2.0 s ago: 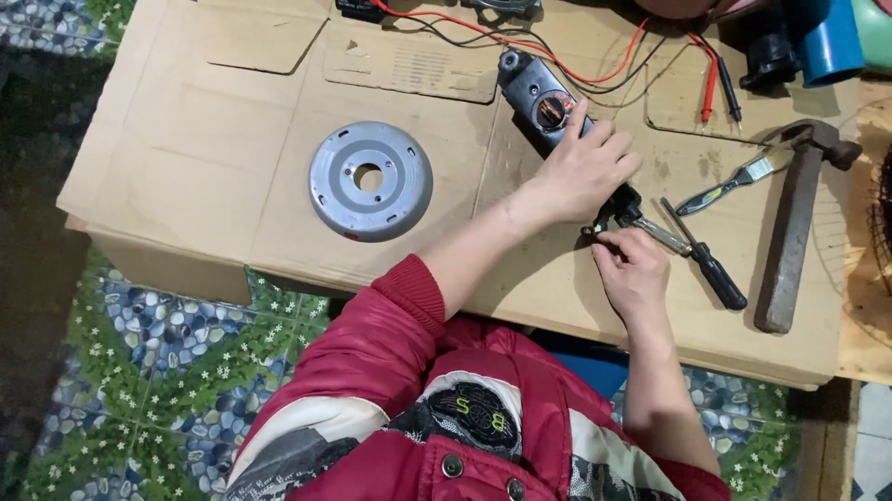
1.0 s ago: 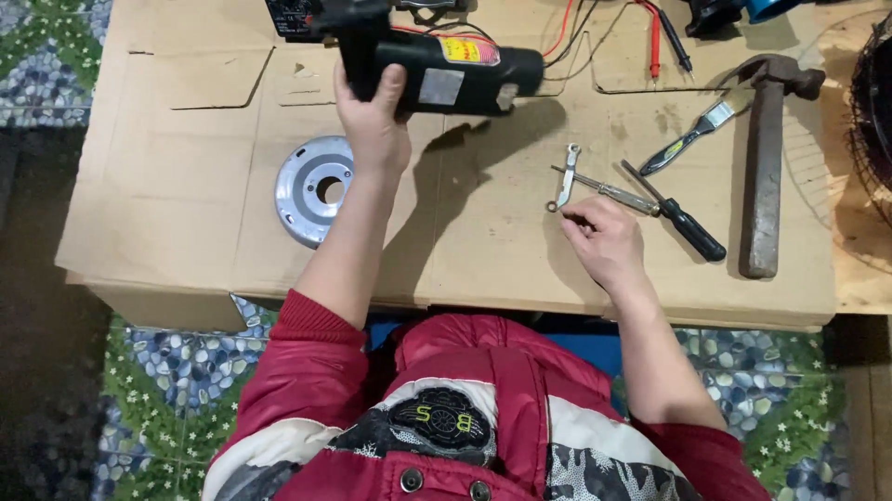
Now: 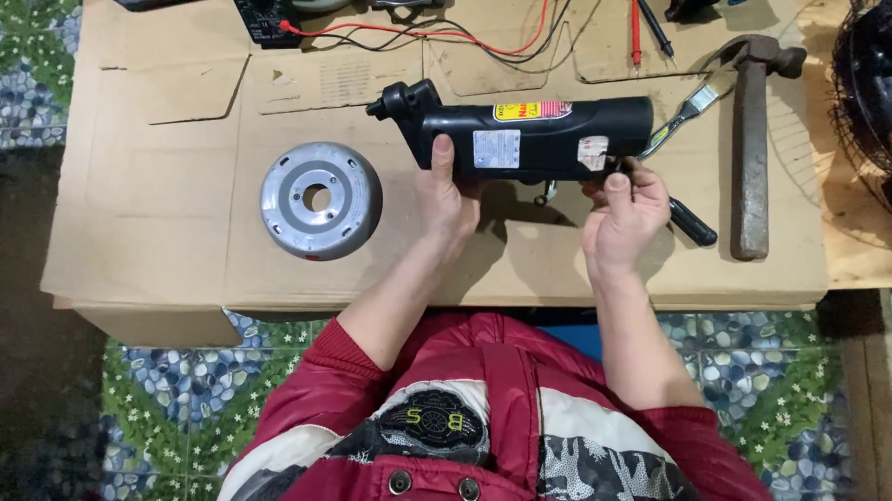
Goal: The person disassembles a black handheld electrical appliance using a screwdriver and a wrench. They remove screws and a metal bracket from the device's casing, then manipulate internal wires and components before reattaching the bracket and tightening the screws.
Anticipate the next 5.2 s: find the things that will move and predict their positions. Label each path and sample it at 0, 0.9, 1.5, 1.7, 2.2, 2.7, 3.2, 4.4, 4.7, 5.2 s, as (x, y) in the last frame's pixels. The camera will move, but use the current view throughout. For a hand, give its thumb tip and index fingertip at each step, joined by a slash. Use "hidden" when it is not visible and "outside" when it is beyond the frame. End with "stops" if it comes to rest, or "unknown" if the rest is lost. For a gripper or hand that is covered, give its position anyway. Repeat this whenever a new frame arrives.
black plastic appliance housing with stickers: (519, 136) (506, 137) (496, 119) (506, 118) (515, 116) (514, 122) (461, 76) (537, 122) (474, 126) (493, 112)
small dark screw: (565, 219) (565, 219) (565, 219) (565, 219) (565, 219) (565, 219) (565, 219) (587, 205) stops
left hand: (440, 135)/(446, 129) (424, 140)/(446, 140) (420, 123)/(432, 125) (434, 124)/(447, 128) (440, 124)/(451, 130) (435, 137)/(452, 134) (424, 71)/(361, 37) (548, 146)/(563, 91) (530, 153)/(539, 140) (534, 163)/(557, 109)
right hand: (620, 171)/(629, 174) (604, 162)/(594, 170) (589, 130)/(589, 145) (640, 118)/(605, 149) (639, 118)/(602, 155) (616, 139)/(607, 130) (611, 153)/(601, 147) (571, 233)/(577, 228) stops

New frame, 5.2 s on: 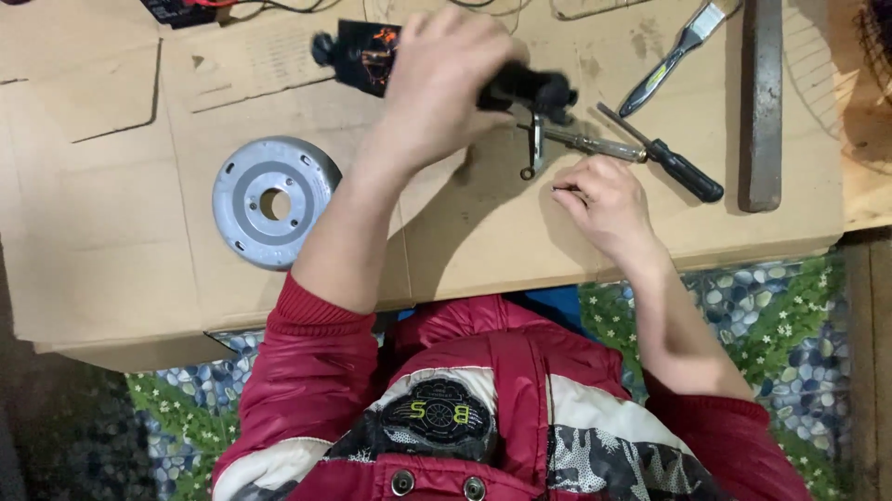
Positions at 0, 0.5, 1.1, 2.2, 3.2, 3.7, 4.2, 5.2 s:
black plastic appliance housing with stickers: (443, 70) (446, 55) (436, 55) (416, 78) (417, 87) (422, 96) stops
bent metal bracket with ring ends: (535, 145) (535, 145) (535, 145) (535, 145) (535, 145) (535, 145) (535, 145) (562, 147)
small dark screw: (560, 189) (551, 192) (546, 177) (567, 177) (566, 169) (563, 162) (560, 155) (560, 155)
left hand: (501, 123)/(517, 57) (460, 42)/outside outside (479, 115)/(537, 86) (473, 156)/(509, 75) (488, 153)/(499, 65) stops
right hand: (559, 195)/(561, 185) (561, 190)/(562, 177) (561, 178)/(564, 168) (561, 184)/(562, 172) (566, 179)/(565, 163) (554, 159)/(546, 142) (582, 165)/(580, 153) (589, 136)/(593, 126)

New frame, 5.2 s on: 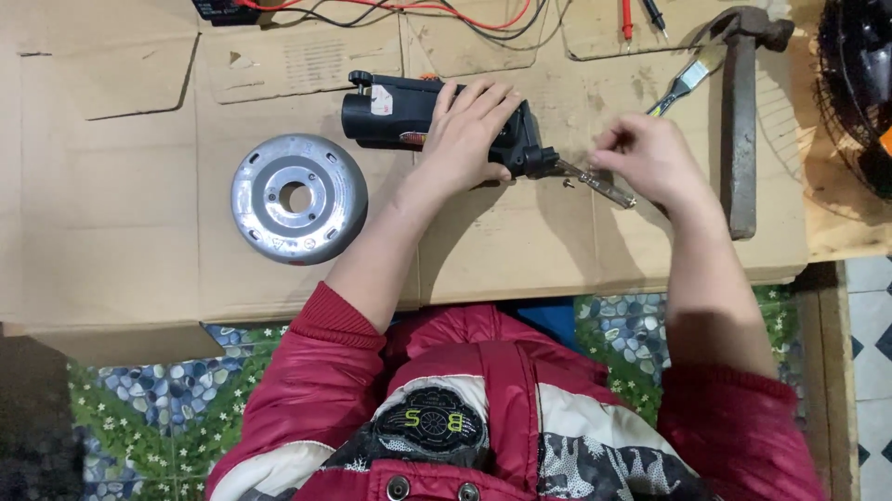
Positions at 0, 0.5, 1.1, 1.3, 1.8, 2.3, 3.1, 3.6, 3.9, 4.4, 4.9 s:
black plastic appliance housing with stickers: (439, 122) (441, 126) (440, 125) (444, 124) (442, 125) (441, 123) (448, 115) (380, 106) (397, 112) (416, 114) (420, 113)
bent metal bracket with ring ends: (578, 174) (557, 180) (556, 175) (557, 168) (552, 173) (548, 178) (571, 187) (552, 206) (546, 201) (534, 199) (532, 201)
left hand: (501, 179)/(518, 97) (508, 174)/(523, 101) (508, 166)/(528, 108) (509, 169)/(529, 127) (524, 167)/(526, 149) (525, 167)/(524, 144) (501, 158)/(538, 97) (409, 166)/(388, 74) (423, 154)/(406, 114) (459, 168)/(460, 162) (471, 163)/(457, 159)
right hand: (596, 164)/(600, 155) (572, 207)/(581, 223) (595, 172)/(610, 168) (597, 170)/(611, 167) (578, 185)/(576, 175) (570, 194)/(567, 185) (601, 199)/(602, 188) (584, 208)/(586, 201) (581, 200)/(582, 192) (568, 197)/(565, 190) (550, 206)/(553, 193)

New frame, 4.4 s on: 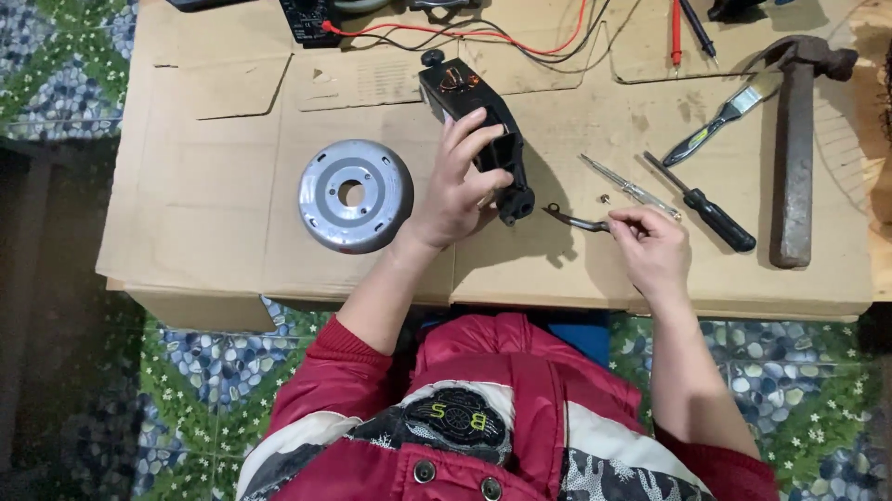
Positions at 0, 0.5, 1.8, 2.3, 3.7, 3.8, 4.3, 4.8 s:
black plastic appliance housing with stickers: (477, 132) (480, 131) (544, 104) (521, 118) (488, 137) (495, 142) (479, 135) (493, 67)
bent metal bracket with ring ends: (578, 221) (576, 223) (590, 216) (589, 195) (611, 171) (610, 174) (656, 164) (636, 158)
left hand: (510, 184)/(512, 176) (521, 178)/(509, 172) (569, 124)/(561, 95) (544, 126)/(549, 87) (592, 132)/(595, 135) (591, 138)/(594, 143) (579, 116)/(583, 111) (493, 34)/outside
right hand: (612, 223)/(610, 216) (594, 229)/(598, 217) (618, 231)/(617, 218) (624, 213)/(619, 203) (625, 193)/(628, 198) (623, 194)/(625, 198) (660, 194)/(662, 193) (639, 188)/(640, 183)

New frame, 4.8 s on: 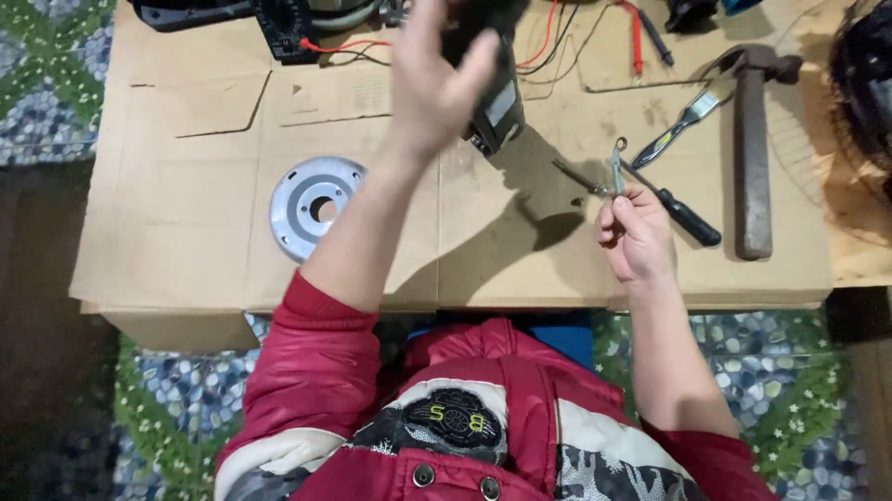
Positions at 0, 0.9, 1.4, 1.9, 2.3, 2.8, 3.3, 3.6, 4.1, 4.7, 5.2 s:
black plastic appliance housing with stickers: (488, 72) (525, 110) (534, 107) (523, 111) (521, 115) (564, 113) (555, 124) (554, 123) (553, 129) (555, 125) (558, 136)
bent metal bracket with ring ends: (616, 171) (577, 110) (580, 123) (564, 117) (552, 113) (594, 96) (586, 107) (594, 117) (584, 116) (583, 107) (590, 134)
left hand: (488, 43)/outside (579, 119)/(576, 53) (578, 93)/(576, 76) (542, 60)/(555, 71) (529, 53)/(545, 63) (597, 114)/(610, 59) (594, 125)/(598, 74) (591, 121)/(589, 70) (591, 136)/(587, 77) (598, 137)/(593, 72) (593, 146)/(594, 86)
right hand: (619, 199)/(620, 194) (610, 127)/(605, 123) (601, 135)/(596, 138) (588, 147)/(586, 134) (553, 139)/(560, 81) (602, 124)/(593, 112) (596, 135)/(592, 120) (601, 127)/(595, 103) (603, 133)/(595, 118) (603, 128)/(593, 112) (607, 147)/(602, 128)

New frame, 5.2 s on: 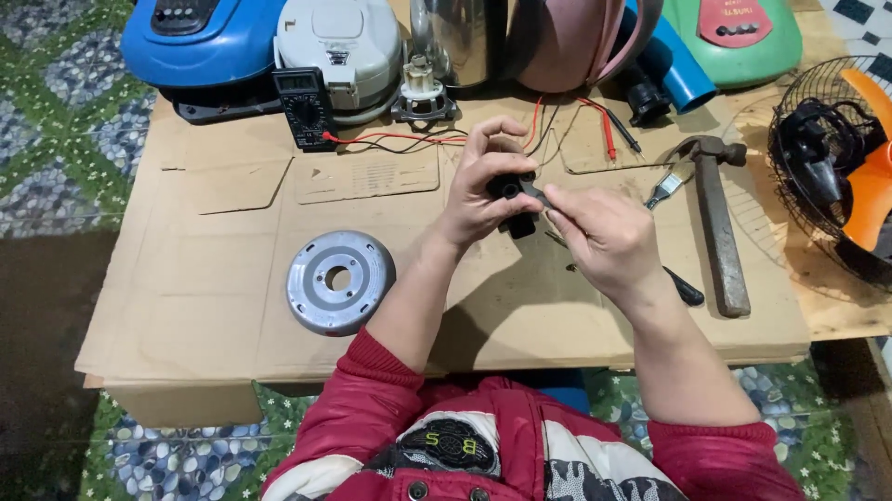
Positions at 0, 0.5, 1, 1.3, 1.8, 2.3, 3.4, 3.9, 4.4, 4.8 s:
black plastic appliance housing with stickers: (514, 199) (494, 186) (495, 187) (496, 184) (503, 187) (505, 188) (514, 181) stops
bent metal bracket with ring ends: (538, 196) (534, 175) (545, 180) (545, 179) hidden hidden hidden hidden hidden hidden
left hand: (541, 205)/(536, 163) (515, 184)/(496, 147) (521, 187)/(503, 149) (525, 188)/(508, 147) (534, 184)/(522, 150) (540, 186)/(530, 145) (553, 181)/(539, 136) (555, 186)/(542, 137) (552, 166)/(546, 135) (559, 193)/(548, 145)
right hand: (552, 206)/(546, 192) (605, 267)/(603, 254) (579, 278)/(575, 273) (611, 195)/(611, 189) (514, 157)/(516, 157) (515, 153)/(523, 166) (527, 151)/(538, 150) (536, 150)/(541, 149) (525, 154)/(532, 154) (529, 153)/(535, 154)

